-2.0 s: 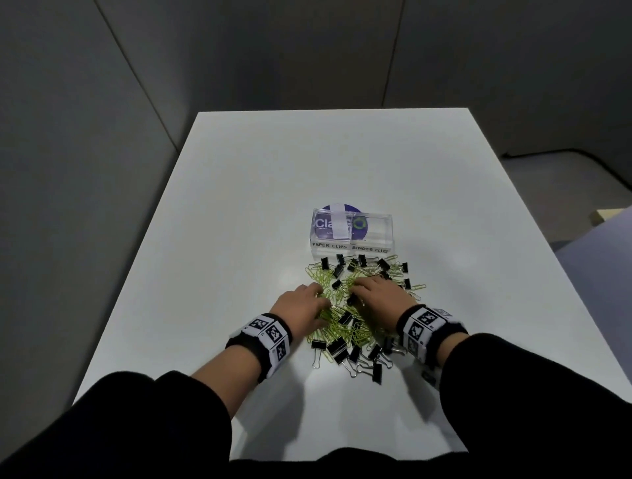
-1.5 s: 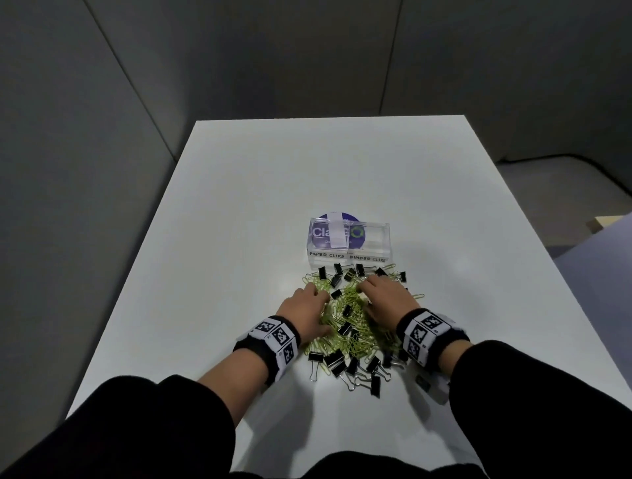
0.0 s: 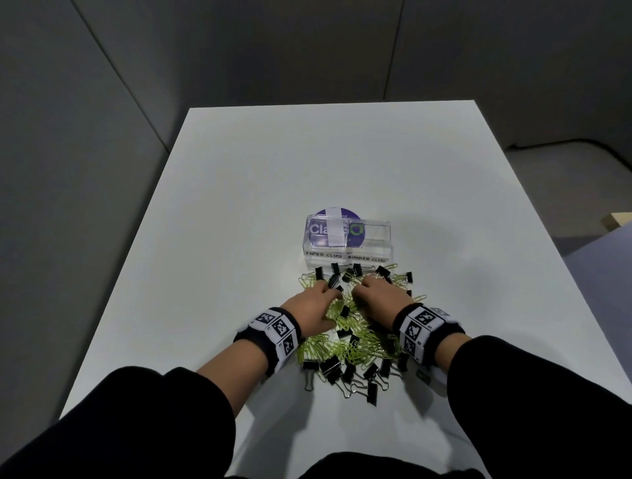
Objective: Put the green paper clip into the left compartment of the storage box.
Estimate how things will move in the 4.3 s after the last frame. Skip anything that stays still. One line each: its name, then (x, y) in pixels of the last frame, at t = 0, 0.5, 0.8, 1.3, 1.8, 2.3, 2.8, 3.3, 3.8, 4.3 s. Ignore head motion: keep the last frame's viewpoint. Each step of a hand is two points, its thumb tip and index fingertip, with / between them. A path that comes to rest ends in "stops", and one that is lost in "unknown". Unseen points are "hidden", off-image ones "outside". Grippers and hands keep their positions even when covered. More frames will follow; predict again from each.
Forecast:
bunch of green paper clips: (357, 299) (363, 297) (369, 290) (332, 219) (324, 242) stops
left hand: (335, 319)/(340, 293) (329, 304)/(333, 301) (328, 302)/(332, 300) (302, 250)/(306, 249) (327, 225)/(331, 222) (318, 277)/(323, 270) (314, 305)/(322, 289) (322, 297)/(321, 268) (322, 305)/(328, 297) (317, 271)/(322, 264)
right hand: (362, 305)/(357, 297) (365, 302)/(361, 295) (368, 294)/(363, 287) (329, 221)/(324, 217) (353, 255)/(348, 253) (369, 281)/(358, 266) (367, 305)/(352, 296) (403, 285)/(390, 258) (388, 303)/(379, 292) (386, 305)/(386, 300)

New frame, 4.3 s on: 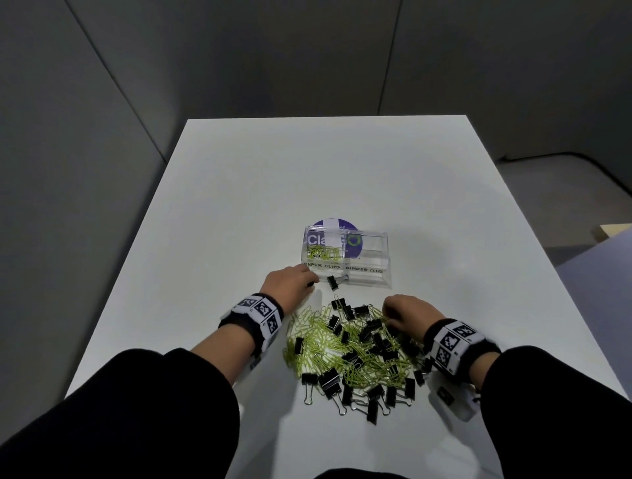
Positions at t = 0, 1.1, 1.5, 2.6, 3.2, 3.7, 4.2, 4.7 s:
left hand: (315, 283)/(321, 275) (325, 340)/(313, 305) (322, 337)/(316, 316) (308, 307)/(312, 307) (293, 306)/(292, 322) (318, 332)/(308, 326) (324, 341)/(318, 308) (325, 329)/(320, 308)
right hand: (385, 317)/(385, 312) (397, 301)/(389, 302) (388, 319)/(385, 302) (391, 303)/(387, 300) (339, 313)/(345, 321) (332, 329)/(347, 319) (347, 315)/(361, 301) (331, 332)/(341, 317)

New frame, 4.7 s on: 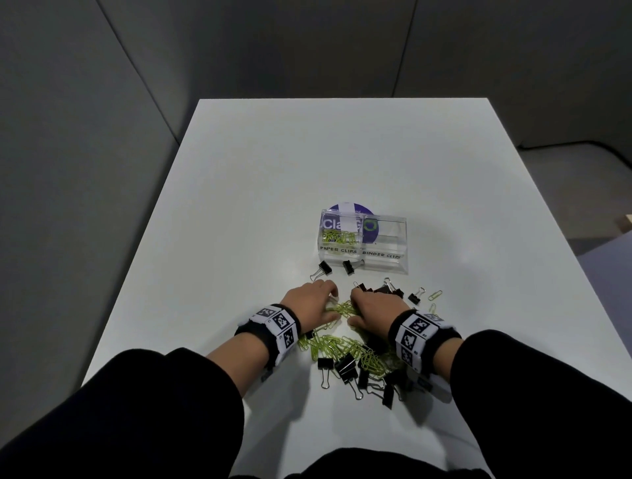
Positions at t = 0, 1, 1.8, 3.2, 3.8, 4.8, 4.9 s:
bunch of green paper clips: (338, 308) (333, 306) (319, 215) (339, 239) hidden hidden hidden
black binder clip: (313, 332) (313, 332) (313, 332) (315, 335) (336, 302) (323, 290) (323, 290)
left hand: (341, 312)/(335, 292) (336, 310)/(326, 304) (323, 215)/(315, 212) (316, 341)/(319, 322) (336, 301)/(332, 291) (330, 368)/(331, 337) (329, 374)/(332, 346)
right hand: (346, 315)/(357, 301) (363, 306)/(365, 312) (338, 217)/(340, 214) (364, 301)/(359, 291) (369, 291)/(365, 285) (348, 363)/(343, 337) (351, 374)/(342, 349)

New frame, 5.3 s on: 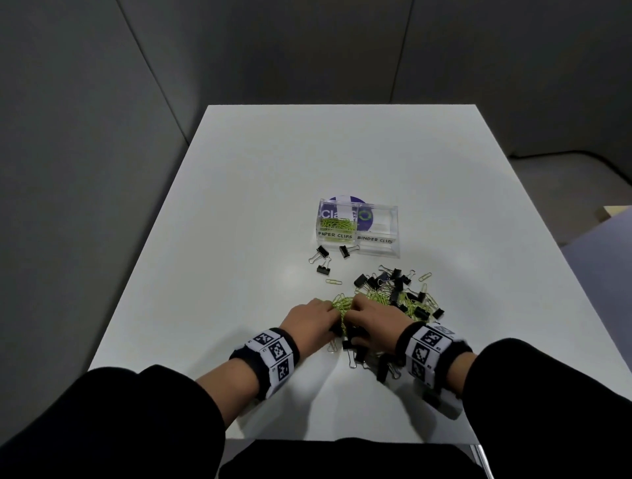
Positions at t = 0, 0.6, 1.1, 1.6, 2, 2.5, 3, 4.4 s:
bunch of green paper clips: hidden (343, 315) (343, 315) (343, 315) (339, 314) (339, 311) (342, 305) (353, 245)
black binder clip: (324, 305) (325, 262) (332, 257) stops
black binder clip: (354, 332) (375, 255) (365, 262) (365, 262) (365, 262) (365, 262) (365, 262) hidden
left hand: (336, 326)/(335, 313) (330, 259)/(328, 255) (338, 277)/(343, 266) (333, 283)/(333, 281) (329, 335)/(336, 289) (340, 326)/(340, 293) (335, 302)/(332, 295) (328, 255)/(332, 254)
right hand: (350, 336)/(348, 319) (366, 260)/(373, 258) (382, 256)/(377, 255) (373, 302)/(364, 286) (345, 324)/(344, 288) (339, 319)/(348, 292) (345, 302)/(347, 289) (354, 247)/(345, 240)

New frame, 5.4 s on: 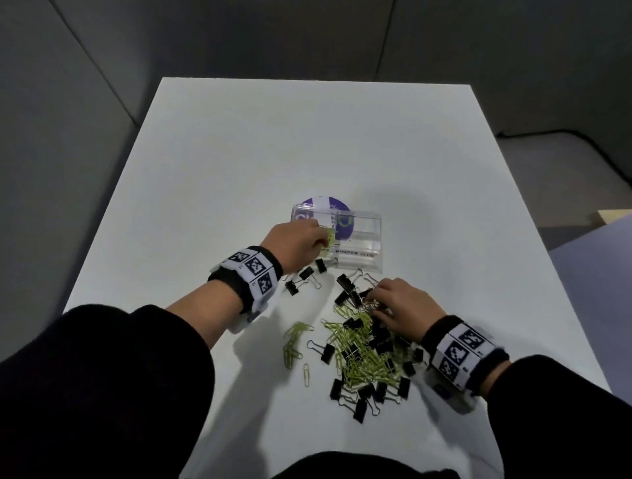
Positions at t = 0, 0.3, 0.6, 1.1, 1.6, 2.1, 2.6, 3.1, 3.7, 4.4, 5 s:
bunch of green paper clips: hidden hidden hidden (419, 332) (419, 332) (419, 332) (419, 328) (413, 331) (410, 335) (415, 325) (419, 316)
black binder clip: (328, 353) (328, 353) (328, 353) (319, 354) (310, 358) (304, 279) (311, 265) stops
black binder clip: hidden hidden (402, 387) (407, 379) (389, 360) (404, 280) (392, 274) stops
left hand: (322, 240)/(327, 241) (292, 354)/(315, 322) (302, 349)/(312, 328) (323, 365)/(331, 339) (313, 362)/(327, 342) (308, 283)/(313, 274) (305, 338)/(313, 306) (307, 342)/(314, 321) (315, 341)/(317, 319) (309, 332)/(313, 320) (301, 323)/(303, 318)
right hand: (368, 308)/(363, 295) (393, 336)/(387, 304) (377, 338)/(373, 312) (399, 396)/(399, 365) (383, 367)/(379, 350) (399, 285)/(405, 279) (424, 328)/(409, 301) (413, 330)/(405, 315) (419, 335)/(407, 316) (403, 324)/(399, 320) (419, 302)/(412, 305)

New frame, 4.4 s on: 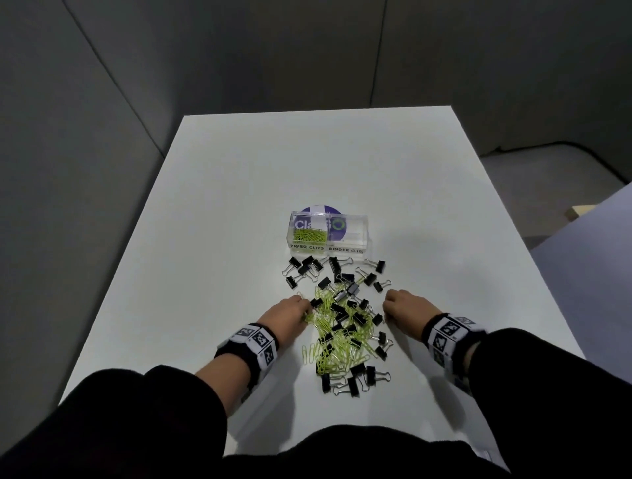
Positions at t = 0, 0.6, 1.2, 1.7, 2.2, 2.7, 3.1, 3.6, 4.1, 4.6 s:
bunch of green paper clips: hidden hidden (303, 328) (304, 328) (305, 324) (294, 309) (287, 263) (297, 216) (308, 231) hidden
bunch of green paper clips: (397, 306) (400, 297) (397, 315) (393, 318) (322, 315) (323, 304) (331, 252) (305, 220) hidden hidden
left hand: (306, 317)/(310, 308) (300, 310)/(302, 307) (306, 300)/(294, 312) (307, 335)/(309, 311) (307, 322)/(300, 315) (297, 310)/(290, 310) (294, 267)/(294, 265) (300, 216)/(298, 215) (308, 259)/(306, 259) (291, 318)/(291, 316)
right hand: (390, 309)/(388, 307) (402, 288)/(398, 292) (397, 314)/(407, 314) (398, 316)/(402, 322) (320, 316)/(334, 323) (322, 311)/(328, 315) (331, 251)/(332, 260) (314, 215)/(311, 216) (348, 272)/(349, 272) (346, 301)/(343, 287)

